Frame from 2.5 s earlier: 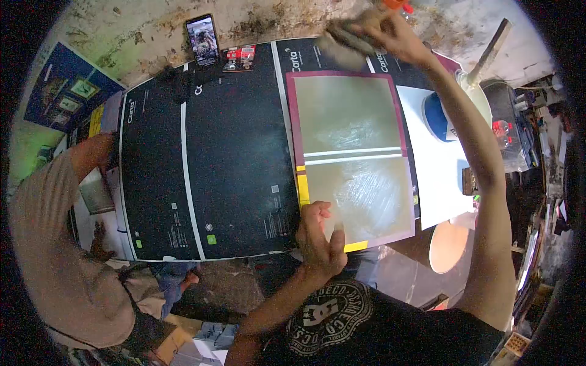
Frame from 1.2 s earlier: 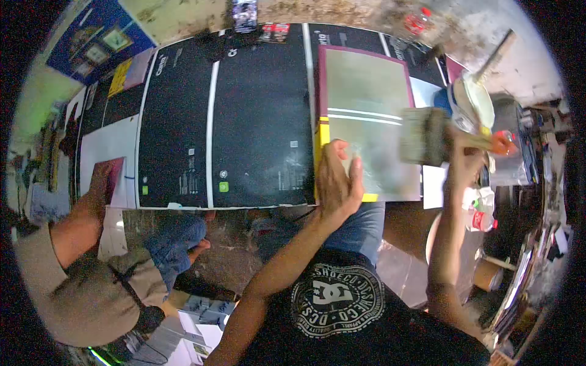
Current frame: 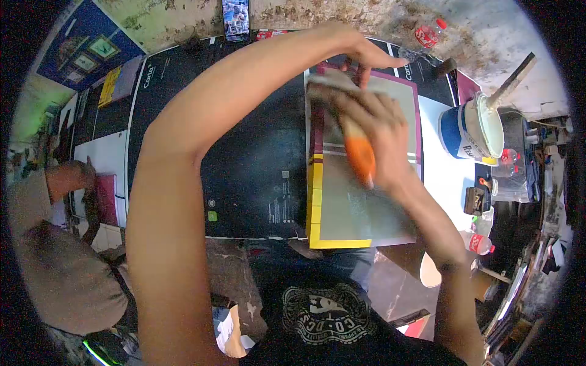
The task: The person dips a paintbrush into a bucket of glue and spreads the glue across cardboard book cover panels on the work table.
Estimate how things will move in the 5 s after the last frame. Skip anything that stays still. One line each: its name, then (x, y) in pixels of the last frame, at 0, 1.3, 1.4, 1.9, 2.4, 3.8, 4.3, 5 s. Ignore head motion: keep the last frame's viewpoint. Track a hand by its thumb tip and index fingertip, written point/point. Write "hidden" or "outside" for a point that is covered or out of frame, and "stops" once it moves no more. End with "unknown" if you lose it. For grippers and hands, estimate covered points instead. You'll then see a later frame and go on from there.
orange-handled paintbrush: (346, 124) (378, 192) (358, 196) (350, 215) (344, 230) (390, 198) (407, 215) (340, 323)
left hand: (405, 69)/(379, 76) (402, 87)/(372, 82) (407, 93)/(372, 76) (402, 95)/(367, 78) (398, 105)/(363, 85) (399, 98)/(366, 82) (402, 94)/(366, 79) (402, 88)/(373, 74)
right hand: (347, 131)/(335, 104) (380, 202)/(378, 195) (364, 202)/(359, 188) (350, 226)/(346, 216) (350, 232)/(346, 219) (396, 213)/(394, 194) (404, 226)/(406, 214) (358, 320)/(344, 309)

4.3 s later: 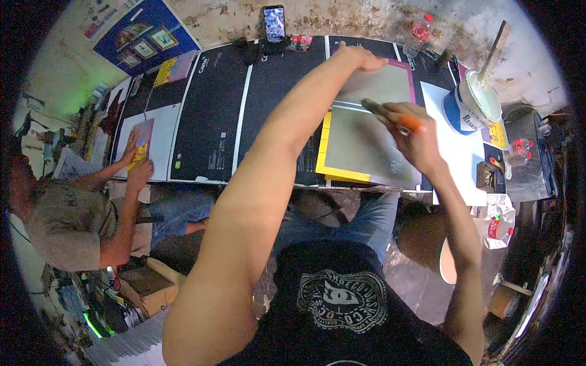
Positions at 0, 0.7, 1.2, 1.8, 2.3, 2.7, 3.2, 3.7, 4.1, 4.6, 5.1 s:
orange-handled paintbrush: (389, 114) (347, 213) (415, 210) (502, 139) (418, 43) (354, 23) (393, 90) (437, 105) (450, 114) (460, 173) (509, 168)
left hand: (390, 63)/(368, 60) (388, 57)/(372, 55) (389, 59)/(373, 54) (380, 103)/(370, 92) (378, 152)/(363, 137) (375, 154)/(360, 136) (365, 165)/(359, 139) (367, 165)/(362, 140) (373, 167)/(367, 140) (378, 167)/(372, 139) (334, 99)/(320, 91)
right hand: (390, 125)/(388, 113) (363, 208)/(350, 195) (416, 213)/(417, 202) (497, 145)/(497, 138) (416, 47)/(414, 41) (357, 27)/(354, 24) (397, 99)/(387, 92) (429, 100)/(435, 109) (439, 115)/(442, 120) (454, 168)/(457, 179) (505, 159)/(507, 157)

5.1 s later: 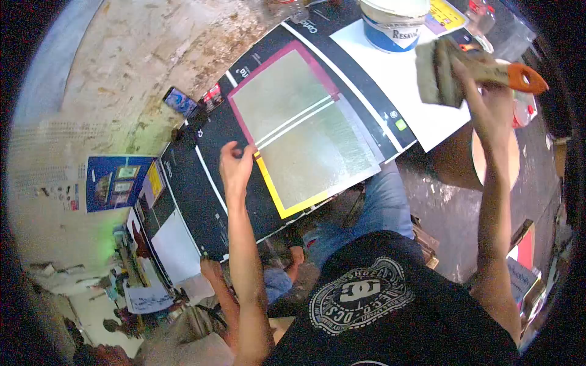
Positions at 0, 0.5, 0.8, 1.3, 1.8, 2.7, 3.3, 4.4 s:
orange-handled paintbrush: (472, 73) (285, 24) (287, 33) (504, 135) (498, 158) (460, 140) outside outside
cardboard book cover with maroon and yellow edges: (297, 122) (294, 122) (290, 123) (247, 168) (170, 265) stops
left hand: (251, 147)/(240, 146) (253, 142)/(256, 146) (254, 144)/(255, 147) (223, 182)/(229, 184) (212, 171)/(190, 159) (246, 184)/(260, 163) (288, 240)/(292, 219) (288, 288)/(284, 282)
right hand: (458, 66)/(460, 58) (280, 28)/(292, 25) (280, 41)/(294, 37) (512, 131)/(509, 125) (506, 159)/(500, 142) (476, 146)/(464, 139) (484, 30)/(474, 9) outside

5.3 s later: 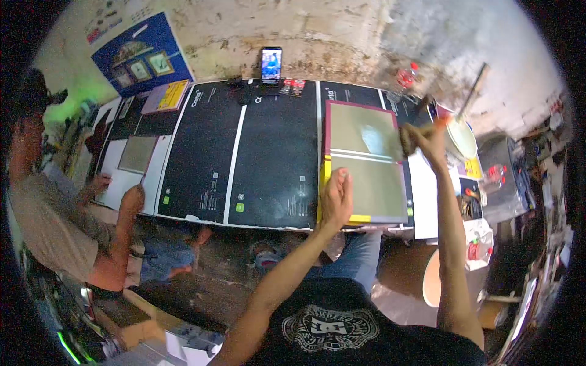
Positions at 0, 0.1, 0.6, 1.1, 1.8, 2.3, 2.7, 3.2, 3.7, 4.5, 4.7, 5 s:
orange-handled paintbrush: (419, 135) (431, 146) (425, 154) (399, 108) (402, 166) (422, 188) (448, 163) (441, 170) (424, 148) (406, 111) (407, 106) (402, 117)
left hand: (348, 174)/(346, 171) (346, 174)/(345, 170) (346, 176)/(342, 170) (342, 177)/(338, 171) (333, 177)/(331, 172) (329, 180)/(333, 175) (333, 180)/(333, 174) (328, 181)/(334, 179) (336, 179)/(336, 177) stops
right hand: (408, 130)/(412, 142) (429, 138)/(428, 142) (418, 150)/(424, 153) (399, 114)/(398, 109) (405, 162)/(405, 158) (425, 181)/(426, 180) (445, 156)/(449, 155) (442, 162)/(444, 164) (422, 145)/(423, 146) (401, 113)/(402, 108) (405, 107)/(408, 104) (404, 120)/(402, 111)

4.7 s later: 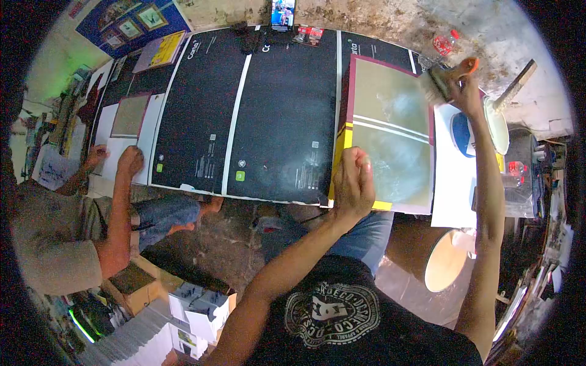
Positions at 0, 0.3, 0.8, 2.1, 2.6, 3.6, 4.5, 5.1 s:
orange-handled paintbrush: (449, 79) (440, 89) (430, 42) (441, 52) (427, 116) (351, 145) (352, 206) (392, 207)
left hand: (362, 159)/(363, 155) (362, 159)/(364, 155) (368, 160)/(363, 154) (368, 158)/(366, 154) (373, 160)/(362, 154) (416, 59)/(389, 77) (416, 63)/(394, 68) (415, 67)/(388, 73)
right hand: (446, 80)/(449, 77) (441, 93)/(440, 82) (434, 47)/(438, 38) (439, 52)/(441, 49) (426, 122)/(421, 111) (361, 148)/(352, 128) (361, 210)/(354, 190) (388, 201)/(382, 200)

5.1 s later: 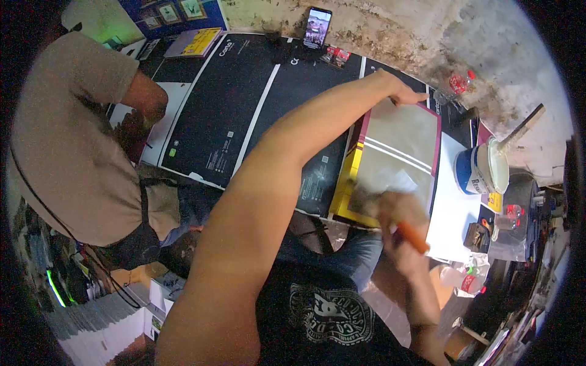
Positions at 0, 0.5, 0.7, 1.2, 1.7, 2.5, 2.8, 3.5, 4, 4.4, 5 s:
orange-handled paintbrush: (389, 220) (396, 226) (387, 177) (399, 172) (398, 159) (401, 248) (351, 208) (407, 223) (432, 260) (431, 256) (458, 257)
right hand: (386, 214)/(381, 212) (381, 227)/(384, 212) (387, 187)/(390, 171) (395, 181)/(395, 166) (395, 169)/(397, 159) (400, 252)/(399, 232) (363, 216)/(357, 199) (405, 230)/(404, 212) (432, 271)/(426, 249) (439, 262)/(435, 254) (457, 267)/(456, 259)

